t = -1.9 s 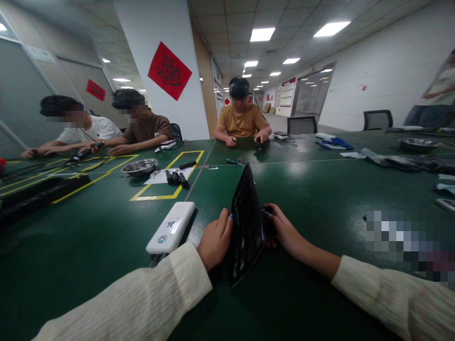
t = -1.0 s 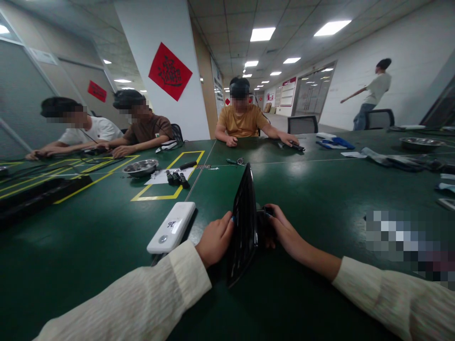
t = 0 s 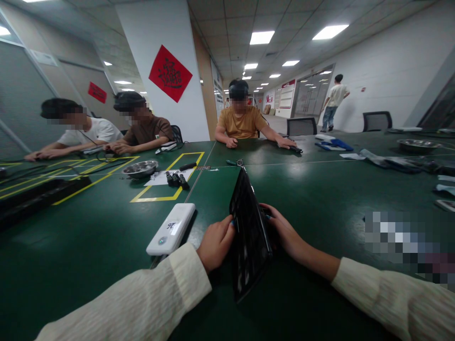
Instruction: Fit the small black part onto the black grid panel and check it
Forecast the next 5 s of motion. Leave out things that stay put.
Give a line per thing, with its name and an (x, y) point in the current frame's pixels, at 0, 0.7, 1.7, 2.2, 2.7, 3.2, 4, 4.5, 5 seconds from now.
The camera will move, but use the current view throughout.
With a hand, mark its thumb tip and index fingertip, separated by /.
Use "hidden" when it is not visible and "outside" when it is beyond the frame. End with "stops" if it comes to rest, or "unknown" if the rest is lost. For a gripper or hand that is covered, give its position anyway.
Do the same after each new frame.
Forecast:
left hand: (232, 224)/(237, 226) (237, 223)/(235, 229) (235, 223)/(235, 235) (235, 225)/(235, 228) (233, 221)/(234, 228) (234, 220)/(236, 230) (233, 220)/(234, 226) stops

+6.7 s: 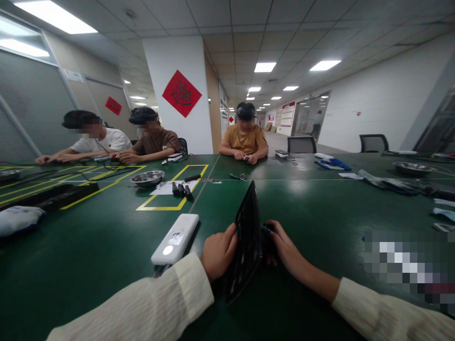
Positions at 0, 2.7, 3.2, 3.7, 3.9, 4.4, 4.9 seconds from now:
small black plastic bracket: (267, 240) (264, 228) (258, 219) (259, 214) (248, 218) (244, 216) (244, 211)
right hand: (267, 230)/(263, 227) (263, 232)/(267, 207) (253, 226)/(253, 208) (254, 221)/(253, 205) (245, 225)/(240, 207) (211, 288)/(213, 249) (206, 273)/(208, 239)

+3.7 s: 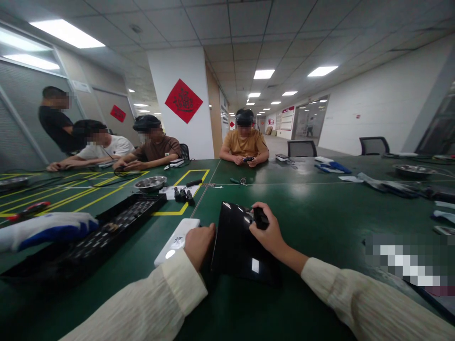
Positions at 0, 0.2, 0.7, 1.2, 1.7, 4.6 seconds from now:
black grid panel with glossy back: (243, 246) (241, 251) (242, 249) (247, 242) (277, 229) (361, 212)
small black plastic bracket: (259, 218) (249, 222) (244, 221) (245, 215) (277, 207) (339, 172)
left hand: (211, 238)/(214, 238) (203, 220)/(203, 222) (209, 214)/(206, 221) (227, 232)/(228, 236) (236, 242)/(237, 246) (246, 275)/(253, 274)
right hand: (254, 225)/(253, 210) (245, 229)/(240, 211) (212, 291)/(214, 253) (207, 277)/(209, 243) (247, 234)/(247, 221) (342, 177)/(342, 172)

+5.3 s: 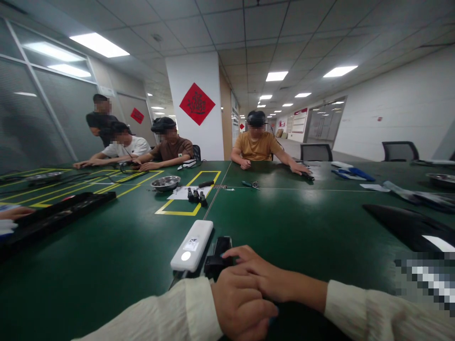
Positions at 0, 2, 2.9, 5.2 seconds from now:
black grid panel with glossy back: (414, 228) (401, 219) (280, 243) (266, 256)
left hand: (265, 317)/(277, 316) (265, 290)/(272, 286) (261, 288)/(270, 286) (267, 308)/(275, 303)
right hand: (237, 281)/(222, 282) (384, 220)/(404, 213) (249, 247)/(264, 217) unknown

